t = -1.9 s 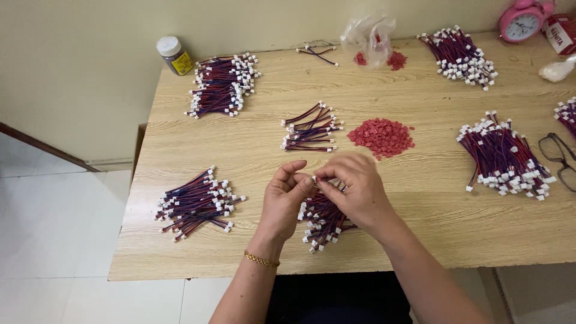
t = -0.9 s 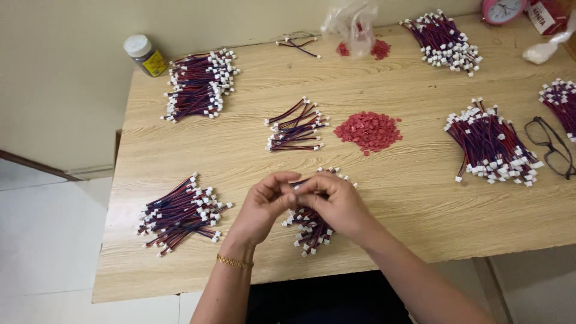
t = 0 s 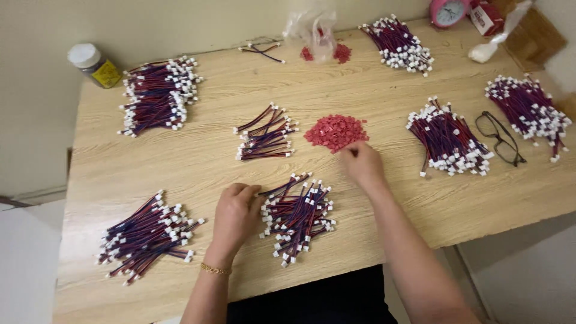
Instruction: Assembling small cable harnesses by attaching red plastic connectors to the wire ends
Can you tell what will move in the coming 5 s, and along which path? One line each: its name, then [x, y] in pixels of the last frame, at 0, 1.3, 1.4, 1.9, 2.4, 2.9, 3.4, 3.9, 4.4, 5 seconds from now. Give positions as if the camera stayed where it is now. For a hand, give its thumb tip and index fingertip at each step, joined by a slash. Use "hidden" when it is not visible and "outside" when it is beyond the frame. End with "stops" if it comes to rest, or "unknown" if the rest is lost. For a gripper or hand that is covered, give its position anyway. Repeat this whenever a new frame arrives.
red and blue cable with white plugs: [279, 187] [276, 174] [278, 174] [282, 175] [284, 177] [285, 178] [287, 173] [287, 180] [286, 183] [305, 178]
small red plastic connector: hidden hidden hidden hidden hidden hidden [312, 166] [299, 178] [295, 179] [286, 189]
left hand: [265, 200]/[261, 189] [262, 193]/[260, 184] [263, 193]/[261, 185] [266, 194]/[267, 187] [268, 197]/[267, 189] [270, 199]/[269, 191] [268, 187]/[264, 176] [275, 188]/[274, 181] [276, 189]/[276, 181] [274, 189]/[267, 177]
right hand: [341, 154]/[343, 153] [353, 154]/[350, 148] [355, 153]/[350, 147] [359, 161]/[353, 153] [346, 172]/[349, 164] [348, 157]/[348, 153] [315, 175]/[311, 163] [300, 183]/[298, 171] [300, 182]/[295, 173] [287, 194]/[285, 182]

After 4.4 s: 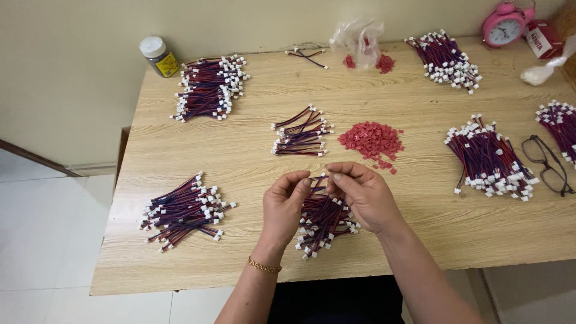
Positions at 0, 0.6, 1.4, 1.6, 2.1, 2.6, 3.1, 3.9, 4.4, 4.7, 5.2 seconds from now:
red and blue cable with white plugs: [319, 177] [337, 174] [332, 188] [333, 185] [334, 190] [331, 186] [300, 153] [299, 154] hidden hidden hidden
red and blue cable with white plugs: hidden hidden hidden hidden hidden hidden [302, 187] [301, 189] [294, 166] [326, 181] [333, 193]
small red plastic connector: [328, 174] [319, 181] [314, 188] [316, 185] [315, 190] hidden hidden hidden hidden hidden hidden
small red plastic connector: hidden hidden hidden hidden hidden hidden hidden [362, 155] [338, 171] [324, 183] [317, 190]
left hand: [309, 180]/[309, 173] [307, 180]/[302, 169] [309, 187]/[305, 168] [309, 185]/[307, 165] [309, 189]/[307, 164] [311, 189]/[314, 166] [278, 156]/[277, 143] [278, 190]/[278, 183] [290, 179]/[283, 169] [312, 179]/[311, 172] [309, 186]/[306, 175]
right hand: [333, 177]/[329, 168] [320, 186]/[319, 175] [315, 187]/[311, 181] [316, 189]/[315, 180] [317, 189]/[313, 184] [317, 186]/[316, 181] [375, 166]/[378, 164] [363, 162]/[363, 150] [340, 177]/[339, 167] [322, 187]/[319, 175] [317, 191]/[313, 181]

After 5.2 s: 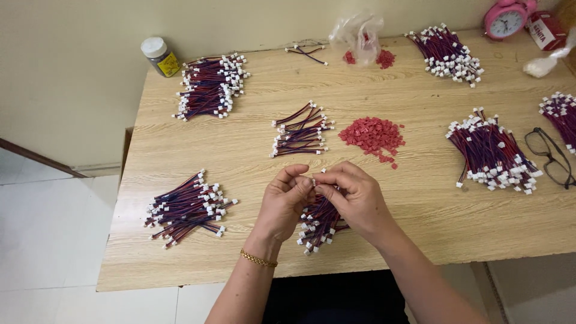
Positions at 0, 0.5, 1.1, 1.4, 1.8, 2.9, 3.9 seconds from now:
red and blue cable with white plugs: [331, 185] [329, 189] [336, 184] [299, 149] stops
left hand: [309, 180]/[306, 170] [311, 183]/[308, 168] [318, 185]/[318, 169] [277, 137]/[276, 131] [288, 159]/[290, 150] [305, 176]/[305, 173] [300, 174]/[300, 165]
right hand: [316, 184]/[311, 174] [318, 186]/[311, 179] [319, 186]/[319, 180] [393, 165]/[402, 160] [392, 162]/[398, 161] [387, 162]/[388, 154] [381, 163]/[384, 152]

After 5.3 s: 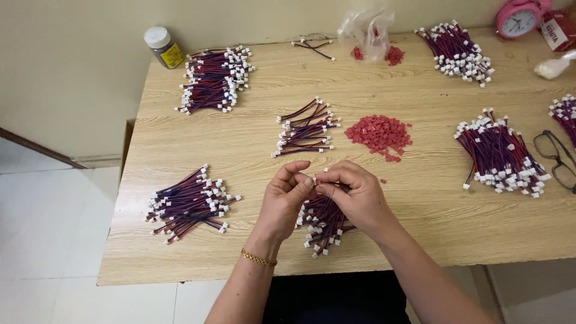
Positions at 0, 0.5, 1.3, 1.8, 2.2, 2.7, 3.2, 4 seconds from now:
red and blue cable with white plugs: [335, 184] [335, 187] [341, 190] [302, 158] [289, 165] [304, 164] [301, 153] [296, 133]
small bunch of red and blue cables: [306, 128] [306, 128] [306, 128] [306, 128] [306, 128] [306, 128] [307, 108] [305, 110]
small red plastic connector: [383, 181] [383, 181] [383, 181] [379, 181] [384, 173] [348, 176] [359, 163] [364, 179]
left hand: [310, 180]/[307, 164] [313, 183]/[309, 165] [321, 194]/[323, 171] [287, 146]/[286, 135] [325, 192]/[319, 184] [300, 165]/[298, 163] [304, 128]/[303, 127] [322, 213]/[318, 209]
right hand: [316, 184]/[317, 176] [317, 187]/[315, 178] [322, 195]/[322, 188] [379, 183]/[383, 178] [384, 174]/[389, 174] [347, 180]/[349, 175] [360, 173]/[358, 166] [367, 186]/[366, 179]

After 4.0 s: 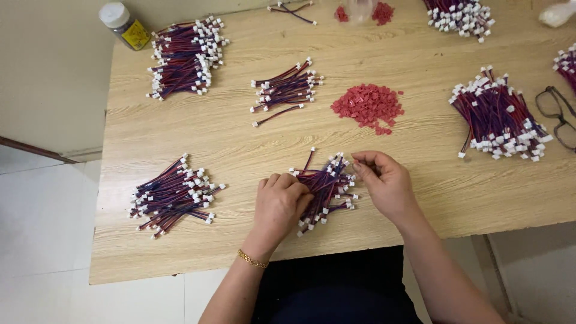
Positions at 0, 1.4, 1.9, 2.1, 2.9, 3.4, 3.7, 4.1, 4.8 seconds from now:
red and blue cable with white plugs: hidden [285, 146] [314, 157] [317, 161] [316, 171] [316, 172] [318, 173] [326, 170] [283, 113]
small red plastic connector: [352, 158] hidden [295, 157] [297, 162] [295, 170] [298, 171] hidden hidden hidden
left hand: [310, 197]/[306, 193] [271, 153]/[262, 142] [287, 158]/[291, 149] [294, 162]/[294, 149] [291, 167]/[286, 157] [295, 169]/[291, 160] [295, 169]/[291, 156] [303, 178]/[300, 164] [266, 121]/[264, 108]
right hand: [356, 165]/[354, 157] [336, 147]/[337, 142] [299, 159]/[299, 150] [297, 162]/[295, 155] [296, 170]/[291, 161] [297, 172]/[295, 161] [300, 176]/[295, 164] [305, 179]/[305, 172] [378, 134]/[382, 128]

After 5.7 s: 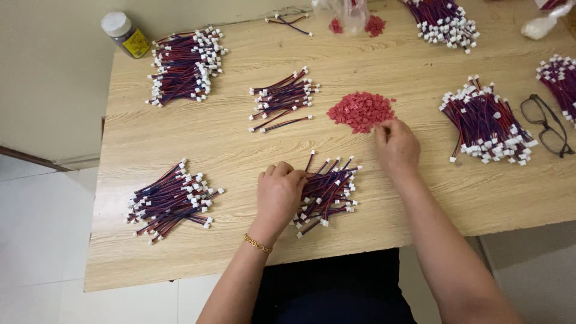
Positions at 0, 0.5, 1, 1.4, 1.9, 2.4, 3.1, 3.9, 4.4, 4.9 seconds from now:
red and blue cable with white plugs: [317, 176] [317, 174] [322, 164] [322, 175] [323, 180] [326, 181] [319, 181] [319, 140] [283, 118] [282, 118]
small red plastic connector: hidden [363, 136] [316, 166] [305, 173] [306, 179] [309, 177] hidden hidden hidden hidden
left hand: [305, 181]/[303, 177] [304, 179]/[303, 172] [303, 163]/[302, 156] [304, 171]/[299, 162] [306, 178]/[299, 165] [305, 177]/[297, 162] [306, 182]/[300, 168] [297, 147]/[293, 134] [270, 137]/[268, 123] [313, 206]/[304, 188]
right hand: [379, 127]/[382, 127] [364, 143]/[365, 129] [314, 168]/[315, 159] [303, 174]/[303, 167] [309, 177]/[306, 174] [309, 178]/[310, 171] [307, 184]/[300, 180] [342, 147]/[342, 137] [378, 132]/[381, 127] [380, 128]/[385, 127]

